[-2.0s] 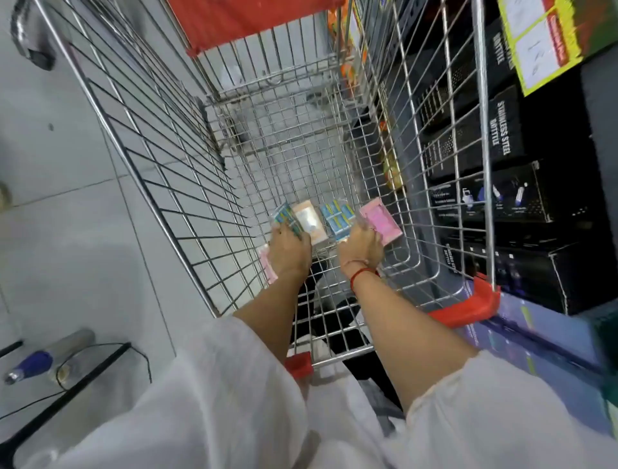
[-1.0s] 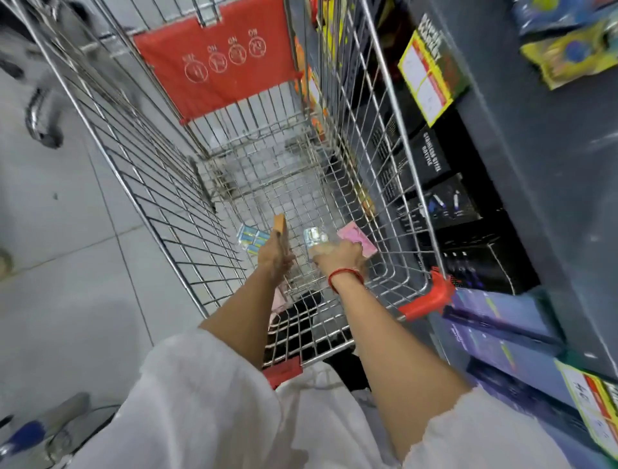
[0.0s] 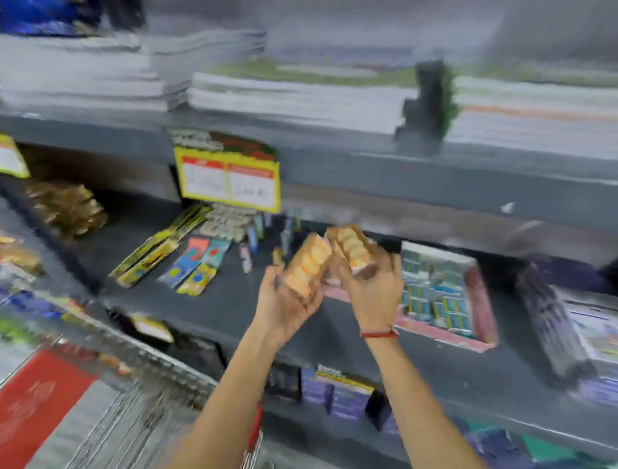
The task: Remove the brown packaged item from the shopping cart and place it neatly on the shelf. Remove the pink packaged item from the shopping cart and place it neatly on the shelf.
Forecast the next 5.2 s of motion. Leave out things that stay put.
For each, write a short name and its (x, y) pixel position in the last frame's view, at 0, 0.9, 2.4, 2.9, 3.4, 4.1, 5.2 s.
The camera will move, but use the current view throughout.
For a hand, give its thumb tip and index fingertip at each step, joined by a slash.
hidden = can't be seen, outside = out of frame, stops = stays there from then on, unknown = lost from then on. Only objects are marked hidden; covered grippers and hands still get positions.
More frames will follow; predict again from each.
brown packaged box: (308, 265) (338, 262) (332, 260) (323, 269) (322, 275) stops
brown packaged box: (352, 250) (366, 263) (354, 265) (349, 268) (349, 279) stops
pink packaged box: (233, 437) (233, 437) (233, 437) (233, 437) (233, 437) (233, 437) (219, 446)
left hand: (288, 263)/(313, 263) (334, 283)/(339, 262) (328, 276)/(332, 261) (301, 285)/(309, 269) (111, 422)/(103, 409) outside outside
right hand: (339, 262)/(361, 257) (350, 271)/(381, 262) (359, 282)/(360, 265) (351, 279)/(351, 268) (135, 400)/(135, 385) outside/(204, 467) (223, 466)/(229, 435)

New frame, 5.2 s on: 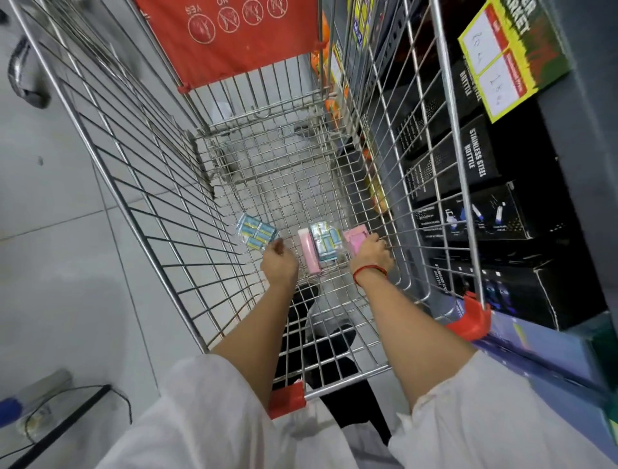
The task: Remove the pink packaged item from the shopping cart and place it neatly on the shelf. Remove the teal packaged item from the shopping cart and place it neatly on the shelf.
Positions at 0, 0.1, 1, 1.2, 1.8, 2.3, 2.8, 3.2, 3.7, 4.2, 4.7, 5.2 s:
pink packaged box: (309, 250) (309, 250) (387, 187) outside outside outside outside stops
pink packaged box: (356, 238) (356, 238) (474, 193) outside outside outside outside outside stops
teal striped packet: (256, 232) (256, 232) (256, 232) (256, 232) (256, 232) (256, 232) (256, 232) (256, 232) (256, 232) (249, 227) (279, 212) (416, 187)
teal striped packet: (326, 241) (326, 241) (326, 241) (326, 241) (326, 241) (326, 241) (326, 241) (326, 241) (326, 241) (324, 236) (330, 211) (501, 183)
left hand: (287, 250)/(283, 244) (287, 245)/(272, 242) (374, 214)/(354, 191) (599, 201)/(557, 153) outside outside outside (444, 187)/(450, 139) (272, 238)/(253, 244) (266, 229)/(250, 249) (278, 214)/(272, 219) (391, 197)/(396, 218)
right hand: (351, 260)/(373, 243) (348, 259)/(372, 243) (446, 230)/(486, 218) outside outside outside outside (486, 187)/(502, 152) (323, 249)/(332, 235) (310, 250)/(346, 234) (332, 214)/(333, 223) (531, 206)/(499, 244)

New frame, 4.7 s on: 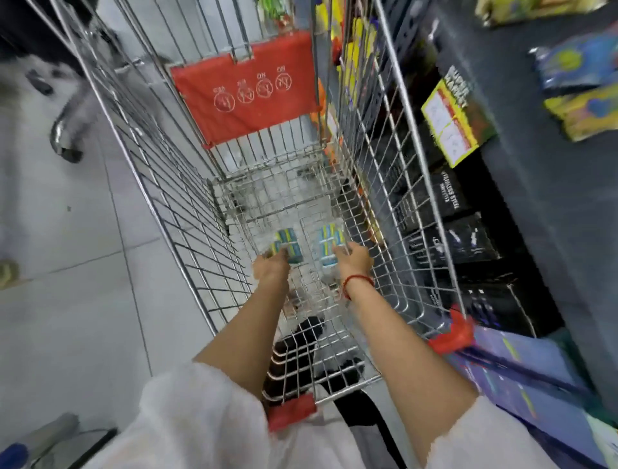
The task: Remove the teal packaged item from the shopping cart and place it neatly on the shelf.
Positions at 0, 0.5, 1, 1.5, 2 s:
teal striped packet: (287, 246) (389, 217) outside outside outside
teal striped packet: (331, 244) (449, 208) outside outside outside
left hand: (286, 247)/(281, 252) (374, 226)/(379, 241) outside outside outside
right hand: (333, 245)/(334, 253) (476, 229)/(460, 259) outside outside outside

